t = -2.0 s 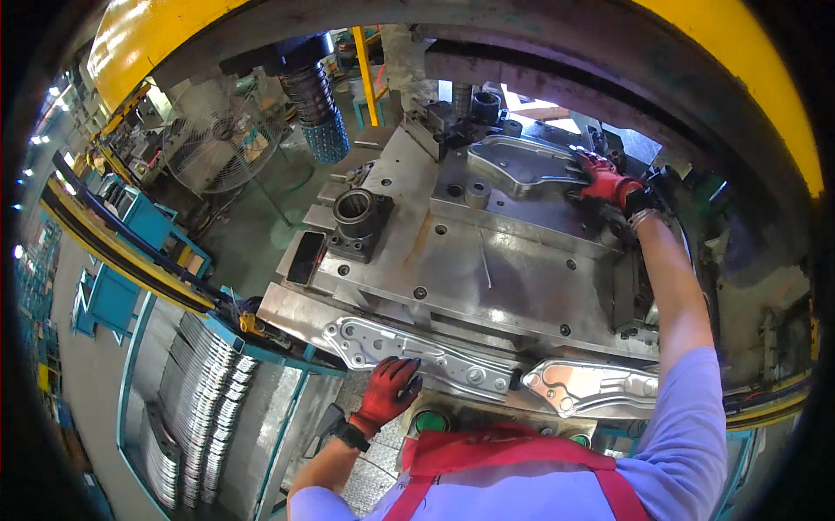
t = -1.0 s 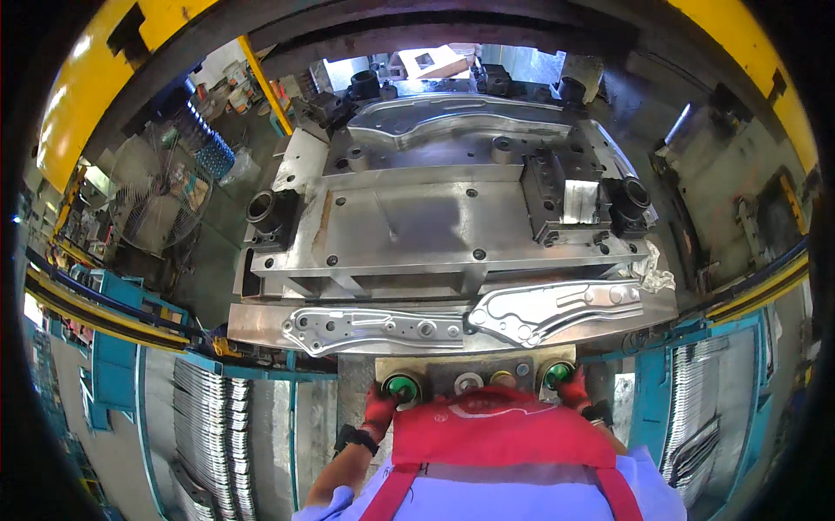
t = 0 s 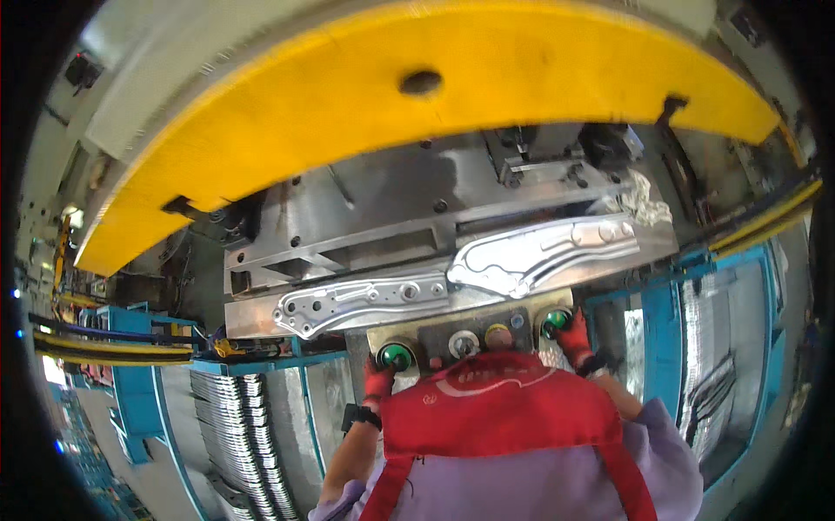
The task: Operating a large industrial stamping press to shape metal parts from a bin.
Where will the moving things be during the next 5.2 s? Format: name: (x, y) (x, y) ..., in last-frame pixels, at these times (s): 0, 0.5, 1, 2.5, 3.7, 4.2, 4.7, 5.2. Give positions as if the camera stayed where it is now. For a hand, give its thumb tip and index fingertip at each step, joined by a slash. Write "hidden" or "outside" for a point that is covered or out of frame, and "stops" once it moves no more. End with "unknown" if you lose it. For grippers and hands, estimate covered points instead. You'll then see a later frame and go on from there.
stamped metal bracket: (401, 67) (401, 67) (401, 67) (349, 79) (356, 298) stops
stamped metal bracket: (545, 253) (545, 253) (537, 260) (492, 178) (443, 124) (385, 67) (392, 70) (394, 68)
left hand: (394, 365)/(377, 354) (393, 362)/(375, 350) (364, 372)/(353, 363) (349, 120)/(323, 59) (351, 323)/(334, 278) (330, 319)/(299, 294) (332, 320)/(308, 302) (326, 346)/(303, 337)
right hand: (550, 329)/(574, 308) (567, 269)/(563, 219) (578, 284)/(570, 223) (544, 284)/(518, 247) (496, 165)/(502, 85) (427, 85)/(413, 32) (432, 84)/(414, 43) (439, 125)/(429, 70)

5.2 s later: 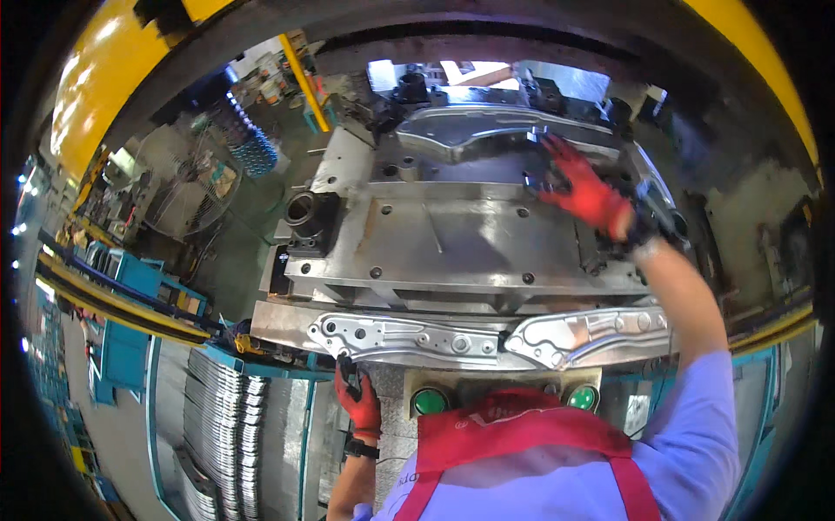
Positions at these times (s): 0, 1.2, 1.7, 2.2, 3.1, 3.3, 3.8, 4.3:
stamped metal bracket: (506, 128) (506, 128) (506, 128) (506, 128) (506, 128) (506, 128) (528, 121) (468, 157)
stamped metal bracket: (590, 335) (590, 335) (590, 335) (599, 357) (643, 346) (662, 303) (582, 225) (582, 313)
left hand: (365, 375)/(343, 360) (424, 409)/(407, 395) (417, 408)/(403, 395) (420, 406)/(403, 394) (378, 368)/(362, 345) (420, 287)/(415, 245) (508, 147)/(498, 100) (447, 194)/(442, 126)
right hand: (542, 200)/(544, 144) (577, 399)/(591, 383) (580, 399)/(592, 384) (602, 354)/(603, 306) (629, 313)/(610, 302) (632, 282)/(610, 268) (578, 288)/(567, 267) (622, 374)/(604, 325)

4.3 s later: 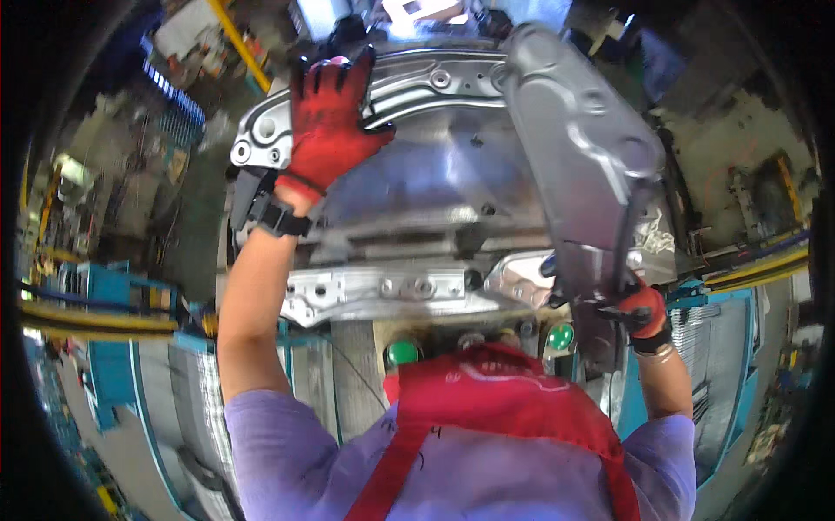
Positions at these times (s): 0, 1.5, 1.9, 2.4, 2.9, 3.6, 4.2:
stamped metal bracket: (407, 85) (375, 290) stops
stamped metal bracket: (587, 202) (617, 159) (602, 143) (531, 113) (445, 51) (439, 59) (452, 61)
left hand: (388, 127)/(373, 54) (401, 312)/(394, 277) (409, 311)/(405, 281) (405, 321)/(396, 292) (389, 320)/(379, 294) (382, 321)/(371, 298) (360, 352)/(345, 339)
right hand: (603, 311)/(578, 258) (637, 145)/(588, 144) (615, 111)/(567, 109) (523, 149)/(529, 85) (470, 80)/(454, 21) (465, 74)/(459, 37) (543, 269)/(543, 226)

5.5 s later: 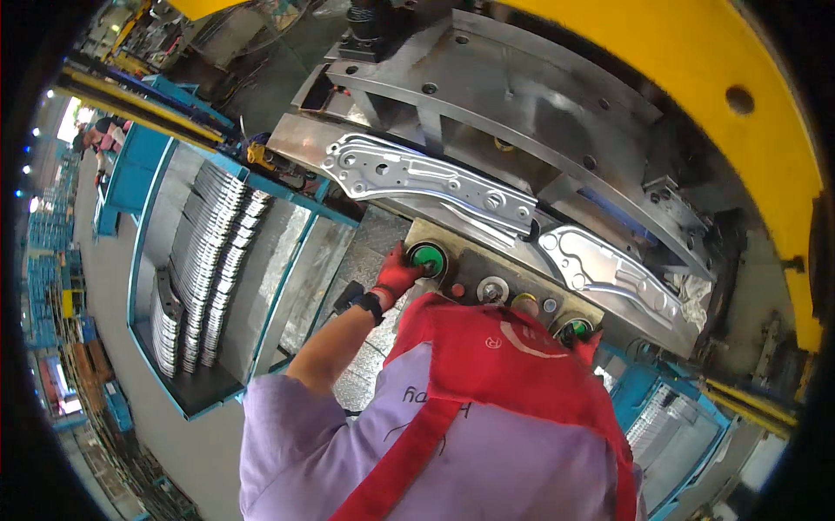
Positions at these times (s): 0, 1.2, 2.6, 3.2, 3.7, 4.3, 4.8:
stamped metal bracket: (610, 36) (610, 36) (610, 36) (646, 42) (538, 30) (428, 183) (431, 188)
stamped metal bracket: (611, 271) (623, 280) (711, 157) (637, 153) (689, 241) (689, 278) (643, 66)
left hand: (423, 268)/(408, 246) (405, 195)/(436, 152) (515, 116)/(538, 76) (603, 39)/(612, 2) (488, 59)/outside (390, 203)/(418, 168) (407, 211)/(425, 167)
right hand: (567, 334)/(601, 321) (609, 309)/(639, 275) (696, 112)/(677, 92) (631, 205)/(614, 190) (613, 342)/(626, 292) (653, 341)/(662, 302) (646, 115)/(687, 68)

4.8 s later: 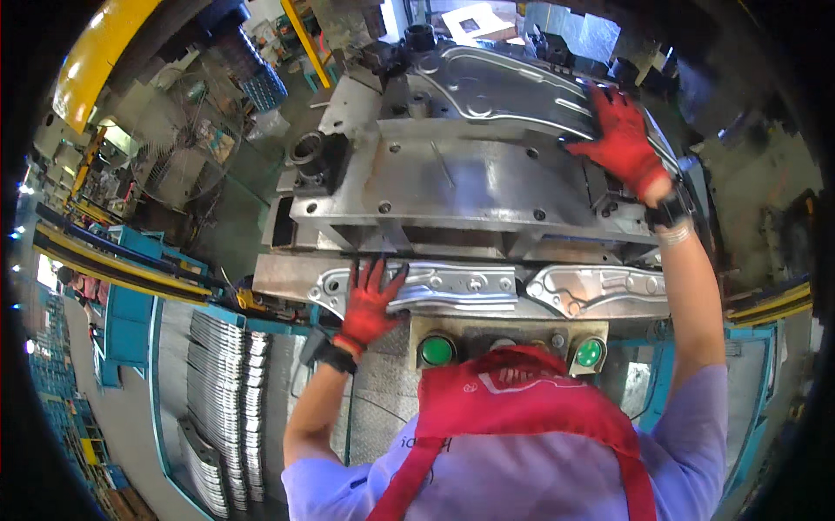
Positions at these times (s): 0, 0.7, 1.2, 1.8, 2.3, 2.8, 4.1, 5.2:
stamped metal bracket: (555, 104) (505, 77) (507, 75) (517, 71) (517, 71) (517, 71) (517, 71) (497, 67)
stamped metal bracket: (604, 288) (604, 288) (604, 288) (604, 288) (604, 288) (604, 288) (637, 214) (615, 224)
left hand: (404, 314)/(406, 272) (394, 310)/(382, 286) (386, 325)/(367, 306) (445, 357)/(411, 344) (433, 360)/(418, 346) (434, 355)/(420, 342) (445, 215)/(439, 163) (504, 94)/(509, 37)
right hand: (572, 146)/(591, 82) (537, 99)/(525, 55) (541, 100)/(537, 58) (610, 337)/(620, 323) (584, 354)/(607, 337) (581, 354)/(602, 336) (660, 220)/(626, 225) (642, 281)/(631, 266)

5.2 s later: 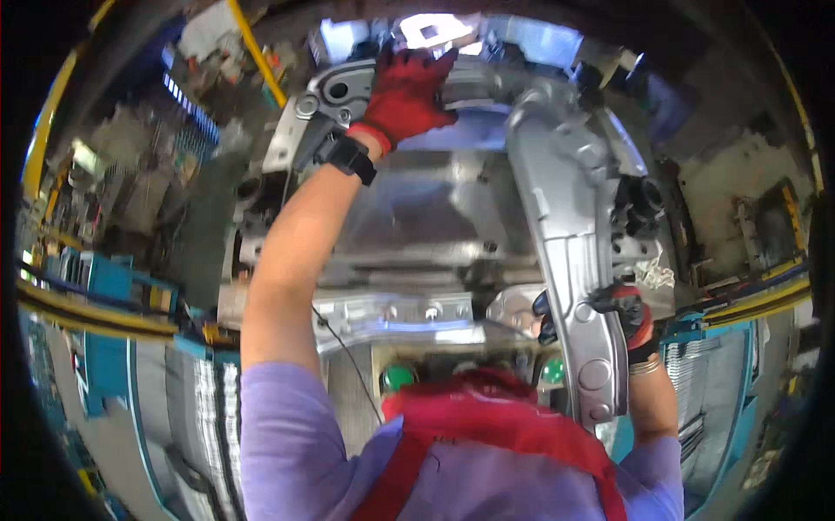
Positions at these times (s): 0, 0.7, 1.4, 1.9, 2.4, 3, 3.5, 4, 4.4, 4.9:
stamped metal bracket: (444, 85) (365, 313) (379, 315) stops
stamped metal bracket: (574, 247) (626, 299) (562, 326) (555, 316) (547, 325) (542, 336) (537, 349) (533, 344) stops
thin metal rod: (391, 197) (391, 197) (391, 197) (384, 194) (386, 182) (340, 87) (357, 76) hidden hidden hidden
left hand: (451, 115)/(455, 52) (353, 343)/(348, 286) (364, 339)/(369, 315) (404, 228)/(387, 210) (388, 209)/(371, 199) (335, 93)/(319, 83) (354, 77)/(347, 64) (348, 66)/(338, 53) (356, 59)/(352, 50) (357, 56)/(349, 54)
right hand: (604, 306)/(592, 290) (635, 361)/(628, 347) (574, 391)/(572, 363) (559, 386)/(563, 355) (547, 397)/(553, 362) (540, 410)/(550, 379) (531, 418)/(539, 387) (527, 419)/(539, 389) (529, 412)/(538, 379) (528, 418)/(530, 401)

